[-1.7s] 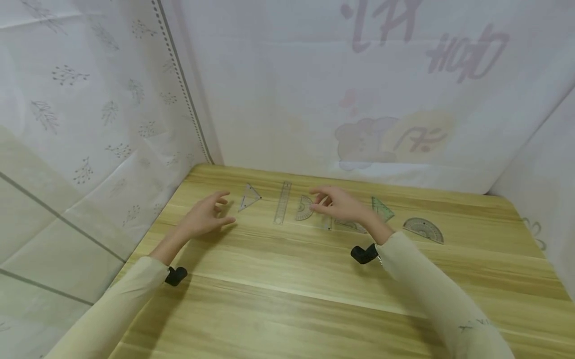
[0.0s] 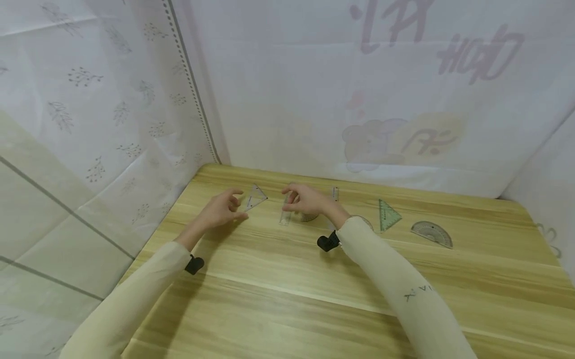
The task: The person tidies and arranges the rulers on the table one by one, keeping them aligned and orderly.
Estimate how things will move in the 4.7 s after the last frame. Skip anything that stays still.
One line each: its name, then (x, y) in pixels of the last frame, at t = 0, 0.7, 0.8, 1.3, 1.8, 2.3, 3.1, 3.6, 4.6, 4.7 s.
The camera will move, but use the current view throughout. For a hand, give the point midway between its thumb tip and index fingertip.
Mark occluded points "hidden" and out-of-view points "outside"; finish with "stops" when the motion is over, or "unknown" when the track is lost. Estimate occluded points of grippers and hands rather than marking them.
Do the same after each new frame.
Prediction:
right hand: (274, 200) (265, 199) (264, 198) (259, 199) (260, 197) (261, 196) (255, 199) stops

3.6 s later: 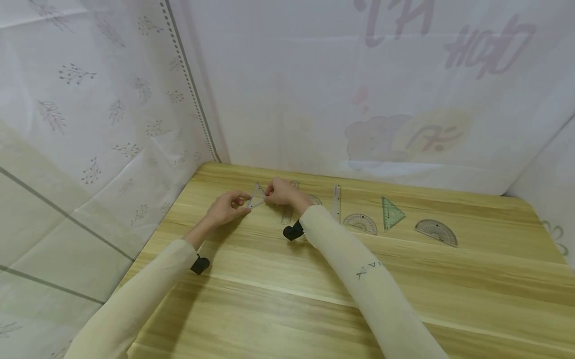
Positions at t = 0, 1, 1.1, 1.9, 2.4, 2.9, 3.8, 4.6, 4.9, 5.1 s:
clear triangular set square: (257, 196) (255, 198) (255, 197) (254, 198) (255, 198) (255, 199) (255, 200) (252, 201) (252, 208) (252, 207)

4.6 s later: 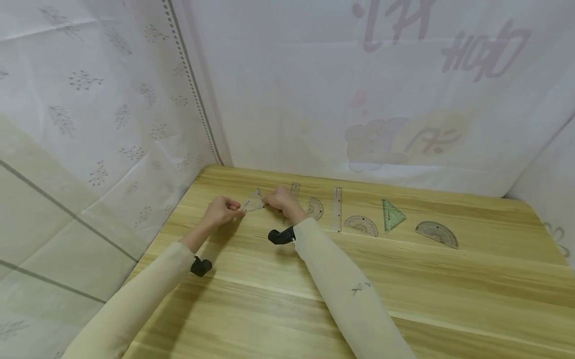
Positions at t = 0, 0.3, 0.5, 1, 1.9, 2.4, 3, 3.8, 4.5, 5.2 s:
left hand: (233, 211) (236, 213) (237, 213) (238, 212) (239, 212) (238, 216) (239, 218) stops
right hand: (259, 205) (256, 207) (256, 207) (255, 207) (253, 207) (250, 203) (248, 199) (249, 200) (248, 197) (244, 192)

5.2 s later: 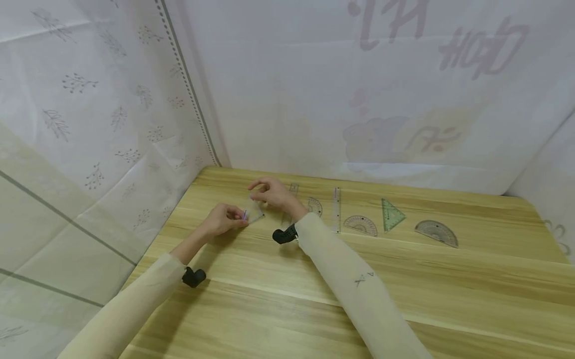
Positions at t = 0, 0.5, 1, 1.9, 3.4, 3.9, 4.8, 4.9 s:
clear triangular set square: (254, 210) (262, 211) (273, 219) (298, 243) (290, 248) (284, 247) (274, 252) (273, 252)
left hand: (238, 222) (247, 222) (258, 233) (277, 253) (271, 261) (265, 261) (257, 268) (256, 268)
right hand: (242, 193) (250, 192) (263, 202) (294, 225) (284, 229) (276, 228) (267, 235) (266, 235)

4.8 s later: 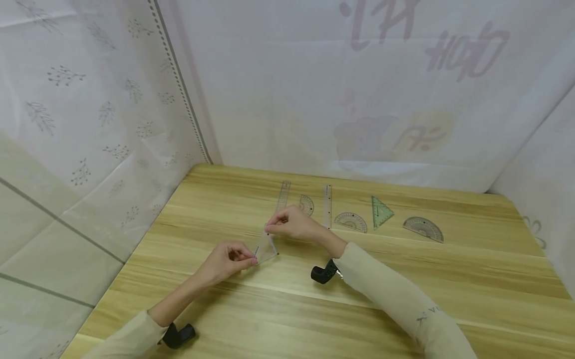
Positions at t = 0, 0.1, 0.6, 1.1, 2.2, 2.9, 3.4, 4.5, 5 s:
clear triangular set square: (266, 249) (265, 249) (259, 248) (257, 249) (254, 252) stops
left hand: (248, 265) (247, 265) (240, 261) (236, 261) (235, 259) (241, 243) (249, 233) (260, 217) (262, 217)
right hand: (258, 232) (257, 232) (252, 231) (249, 233) (247, 232) (265, 225) (282, 220) (295, 201) (291, 198)

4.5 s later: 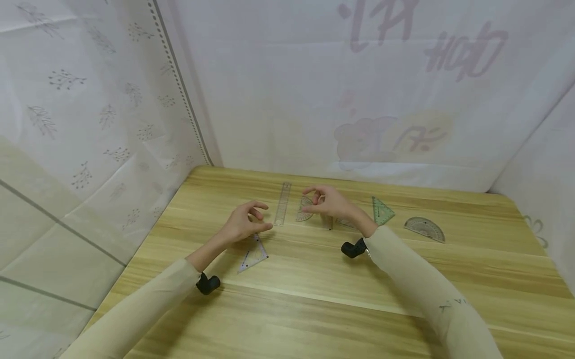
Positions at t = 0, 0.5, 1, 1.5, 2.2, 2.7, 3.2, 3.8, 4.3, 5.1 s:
right hand: (296, 202) (292, 199) (291, 195) (287, 191) (284, 189) stops

